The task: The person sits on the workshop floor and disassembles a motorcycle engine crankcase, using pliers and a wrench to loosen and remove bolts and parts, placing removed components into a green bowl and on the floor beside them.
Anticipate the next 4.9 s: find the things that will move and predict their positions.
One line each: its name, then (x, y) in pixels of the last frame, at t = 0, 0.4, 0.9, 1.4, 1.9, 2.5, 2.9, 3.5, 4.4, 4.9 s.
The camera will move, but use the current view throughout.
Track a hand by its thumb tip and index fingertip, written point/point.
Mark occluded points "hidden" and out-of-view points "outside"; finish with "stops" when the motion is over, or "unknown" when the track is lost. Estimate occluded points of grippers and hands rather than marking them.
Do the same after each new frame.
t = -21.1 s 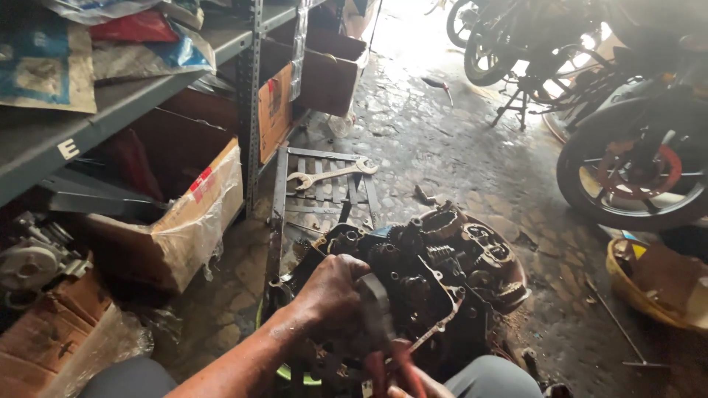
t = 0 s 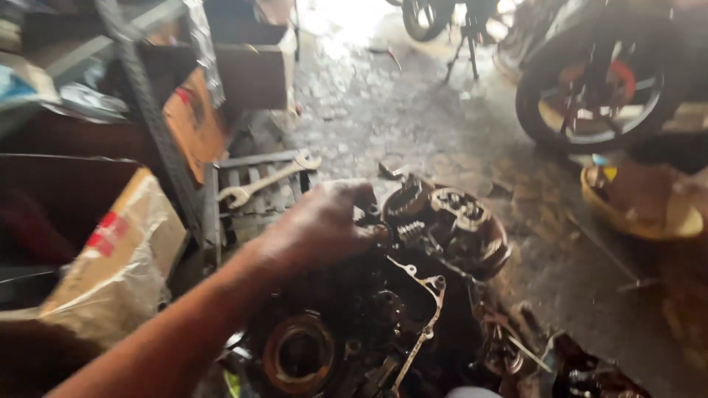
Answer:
black crankcase half: (348, 326) (396, 250) (387, 240) (399, 199) (381, 234) (380, 213) (374, 194) (374, 207) (373, 170) (373, 170)
left hand: (385, 232)/(374, 207) (383, 213)/(370, 203) (419, 158)/(397, 170) (421, 167)/(390, 167) (404, 217)/(388, 200) (407, 216)/(387, 194) (401, 200)/(385, 194) (390, 191)/(374, 215) (381, 165)/(381, 202) (383, 182)/(367, 211)

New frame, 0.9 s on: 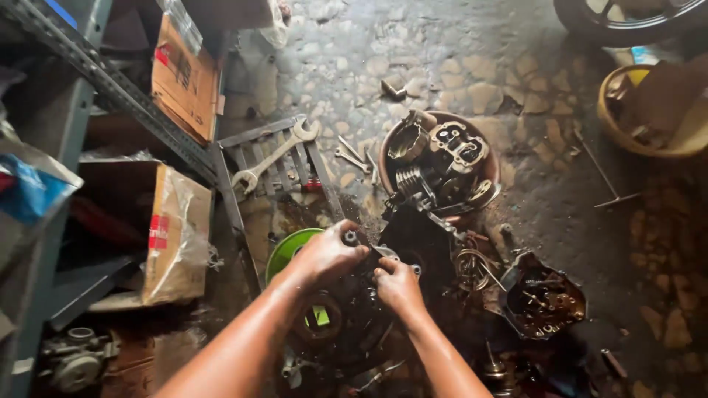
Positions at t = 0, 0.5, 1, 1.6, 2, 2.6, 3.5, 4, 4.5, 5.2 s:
black crankcase half: (345, 310) (348, 298) (350, 303) (350, 305) (347, 298) (349, 295) (344, 290) stops
left hand: (367, 251)/(359, 233) (369, 253)/(356, 223) (366, 263)/(363, 222) (366, 267)/(360, 225) (361, 260)/(357, 232) (357, 243)/(352, 241) (351, 218)/(356, 231) (354, 229)/(348, 231) (362, 224)/(361, 229) (354, 224)/(360, 231)
right hand: (379, 268)/(385, 260) (374, 257)/(376, 254) (396, 246)/(381, 246) (370, 235)/(362, 234) (364, 230)/(358, 237) (390, 241)/(374, 245) (380, 241)/(371, 246) (374, 243)/(368, 247) (382, 239)/(371, 240) (373, 234)/(367, 239)

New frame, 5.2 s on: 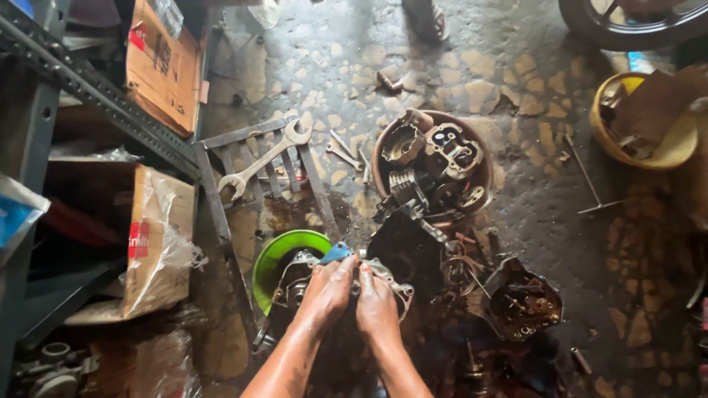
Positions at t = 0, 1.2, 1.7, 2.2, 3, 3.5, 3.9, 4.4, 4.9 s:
transmission gear cluster: (355, 290) hidden (361, 341) (326, 385) outside (255, 334) (261, 303) (232, 359) (245, 356)
left hand: (351, 260)/(355, 263) (346, 241)/(332, 257) (332, 344)/(351, 320) unknown
right hand: (369, 267)/(362, 266) (367, 249)/(360, 261) (360, 321)/(379, 297) (343, 376)/(347, 360) outside/(320, 377) (267, 382)/(257, 314) (320, 230)/(324, 210) (318, 277)/(310, 273) (327, 280)/(310, 271)

